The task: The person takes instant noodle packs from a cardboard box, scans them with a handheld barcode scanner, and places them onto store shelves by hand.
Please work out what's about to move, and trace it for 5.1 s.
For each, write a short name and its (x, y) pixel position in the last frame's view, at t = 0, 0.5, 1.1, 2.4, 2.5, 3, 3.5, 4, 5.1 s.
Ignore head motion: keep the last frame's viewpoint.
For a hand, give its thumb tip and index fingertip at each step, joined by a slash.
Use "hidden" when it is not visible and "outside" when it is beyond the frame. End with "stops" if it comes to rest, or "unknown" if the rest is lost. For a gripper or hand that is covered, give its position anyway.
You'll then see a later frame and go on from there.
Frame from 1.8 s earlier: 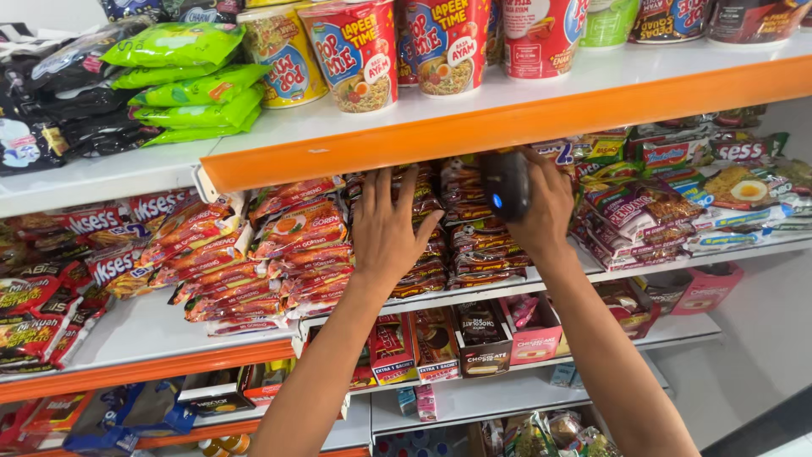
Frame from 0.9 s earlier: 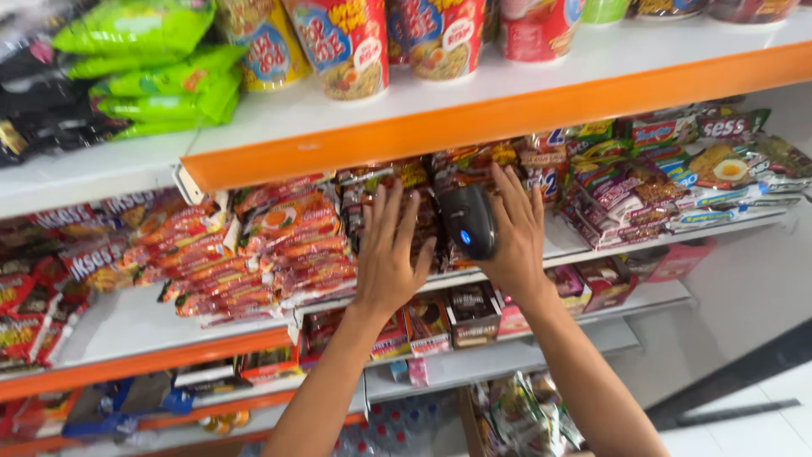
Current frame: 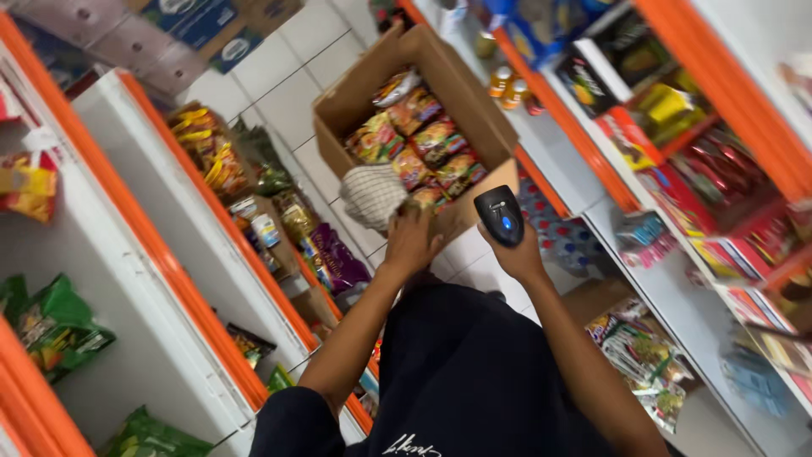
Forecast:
black handheld barcode scanner: (500, 216) (458, 185) (459, 164) (498, 143) (502, 151) (510, 168) (504, 170) (506, 170) (465, 181)
black and orange Sedaap noodle pack: (410, 168) (410, 168) (410, 168) (432, 137) (439, 136) (452, 134) (444, 130) (440, 125) (422, 96)
left hand: (441, 238)/(430, 205) (429, 171)/(429, 164) (416, 113)/(410, 114) (391, 137)/(380, 131) (394, 134)/(384, 134) (430, 141)/(435, 127) (416, 133)/(430, 130) (424, 140)/(432, 131) (416, 116)/(424, 107)
right hand: (481, 228)/(491, 220) (441, 195)/(451, 193) (439, 171)/(448, 174) (479, 142)/(489, 141) (476, 148)/(491, 148) (474, 166)/(491, 160) (458, 172)/(480, 162) (462, 172)/(482, 162) (434, 186)/(440, 183)

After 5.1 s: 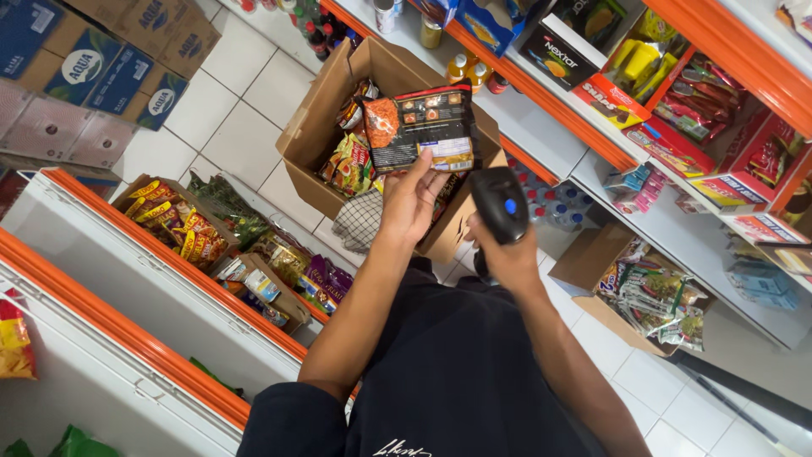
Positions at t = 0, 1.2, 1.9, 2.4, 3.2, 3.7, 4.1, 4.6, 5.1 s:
black handheld barcode scanner: (500, 204) (528, 192) (575, 188) (582, 198) (670, 221) (808, 292) outside outside outside
black and orange Sedaap noodle pack: (420, 131) (440, 146) (487, 187) (496, 200) (565, 197) (717, 242) outside outside outside
left hand: (426, 155)/(427, 142) (447, 173)/(441, 156) (442, 196)/(425, 158) (442, 184)/(455, 186) (503, 169)/(523, 167) (671, 204)/(689, 205) outside outside outside
right hand: (471, 220)/(473, 213) (494, 208)/(498, 194) (527, 207)/(554, 180) (545, 210)/(561, 190) (613, 222)/(648, 207) (748, 286)/(771, 280) outside outside outside

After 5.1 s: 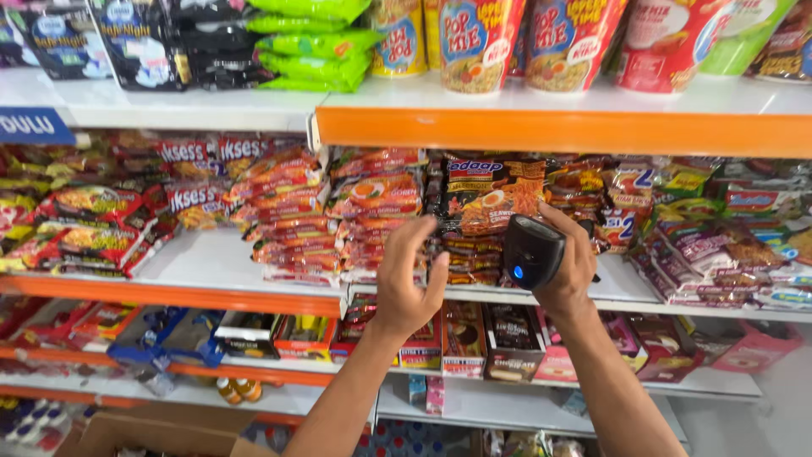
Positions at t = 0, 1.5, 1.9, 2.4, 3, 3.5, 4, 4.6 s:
black handheld barcode scanner: (532, 251) (493, 215) (463, 350) outside outside outside outside (274, 435)
black and orange Sedaap noodle pack: (494, 194) (469, 181) hidden hidden hidden hidden hidden hidden
left hand: (441, 253)/(422, 215) (458, 234)/(447, 187) (394, 349)/(389, 333) outside outside outside outside outside
right hand: (526, 232)/(544, 216) (495, 223)/(507, 182) (439, 345)/(442, 328) outside outside outside outside outside/(261, 449)

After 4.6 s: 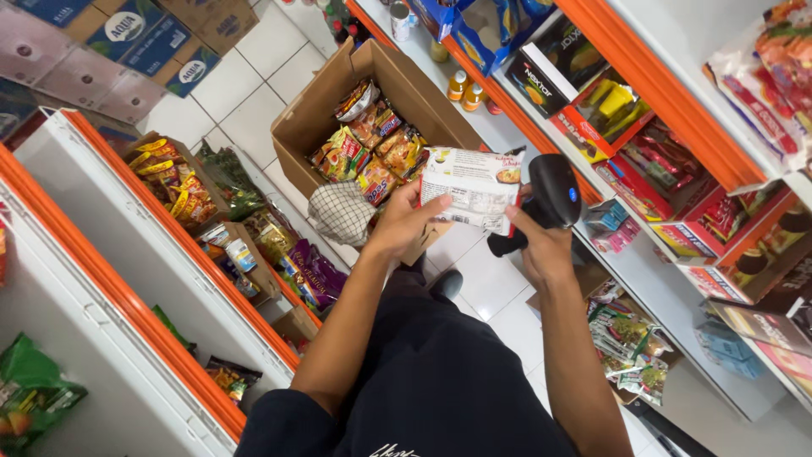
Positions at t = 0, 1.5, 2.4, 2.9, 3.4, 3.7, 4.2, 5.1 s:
black handheld barcode scanner: (553, 192) (435, 212) (434, 206) (507, 223) (525, 240) (532, 237) (496, 189) outside
red and black Indomie Hype noodle pack: (471, 189) (413, 115) (387, 161) (441, 190) (445, 211) (449, 195) (426, 138) outside
left hand: (450, 198)/(453, 182) (387, 148)/(394, 120) (343, 180)/(358, 119) (396, 248)/(415, 185) (407, 181)/(426, 168) (396, 160)/(419, 166) (369, 108)/(393, 117) outside
right hand: (508, 212)/(527, 188) (406, 226)/(421, 222) (403, 199)/(421, 184) (449, 222)/(488, 198) (477, 244)/(508, 228) (488, 228)/(511, 220) (445, 188)/(478, 177) outside

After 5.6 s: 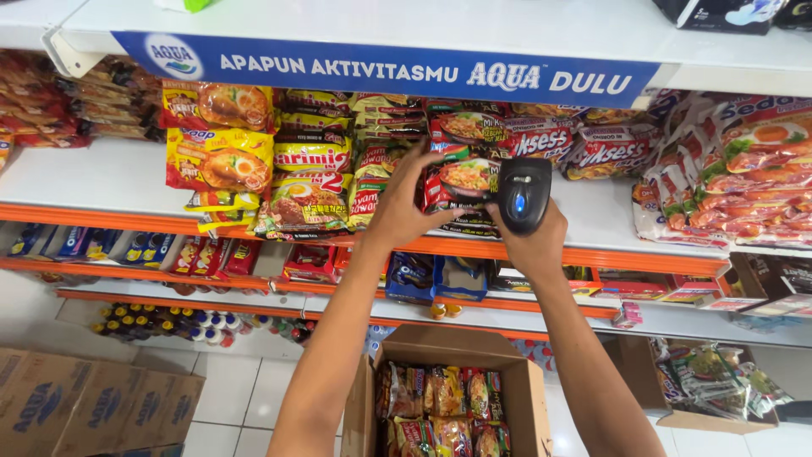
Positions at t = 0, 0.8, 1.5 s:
black handheld barcode scanner: (523, 194) (545, 314) (557, 441)
left hand: (460, 216)/(442, 160) (465, 323)/(464, 311) (486, 432)/(483, 427)
right hand: (491, 205)/(511, 195) (513, 319)/(523, 303) (543, 443)/(538, 433)

